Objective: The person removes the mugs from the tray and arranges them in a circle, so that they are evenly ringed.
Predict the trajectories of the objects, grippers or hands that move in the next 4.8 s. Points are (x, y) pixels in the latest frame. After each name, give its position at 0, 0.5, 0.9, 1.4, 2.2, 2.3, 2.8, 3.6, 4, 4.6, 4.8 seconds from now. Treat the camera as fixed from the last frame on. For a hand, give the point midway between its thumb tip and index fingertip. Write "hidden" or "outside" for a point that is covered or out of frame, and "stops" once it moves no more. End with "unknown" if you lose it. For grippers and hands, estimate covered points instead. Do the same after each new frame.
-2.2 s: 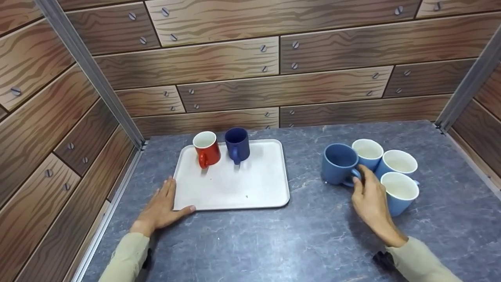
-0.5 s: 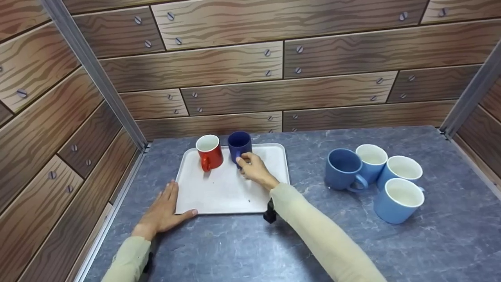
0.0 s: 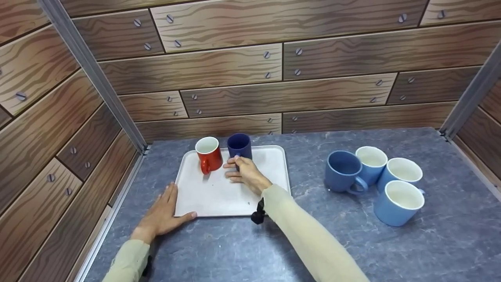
dark navy blue mug: (240, 147) (241, 147) (246, 148) (255, 149) (278, 167) (281, 168) (311, 180) (342, 200) (347, 203) stops
right hand: (240, 163) (241, 164) (249, 166) (260, 169) (291, 189) (295, 191) (328, 204) (363, 223) (369, 228) (368, 222) (370, 219)

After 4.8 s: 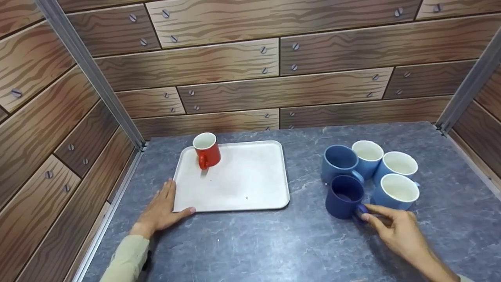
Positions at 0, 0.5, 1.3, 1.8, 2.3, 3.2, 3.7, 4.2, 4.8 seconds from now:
red mug with white interior: (207, 150) (207, 150) (207, 150) (207, 150) (207, 150) (206, 148) (207, 148) (207, 150) (230, 159)
right hand: (366, 212) (372, 199) (370, 192) (342, 174) (244, 164) (210, 166) (213, 166) (220, 166) (248, 174)

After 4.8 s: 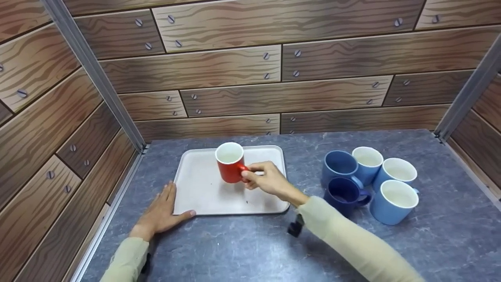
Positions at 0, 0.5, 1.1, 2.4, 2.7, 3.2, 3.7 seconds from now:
red mug with white interior: (231, 162) (258, 175) (298, 196) (373, 220) (374, 220) stops
right hand: (249, 178) (281, 192) (326, 214) (407, 237) (407, 237) (405, 236) (403, 228)

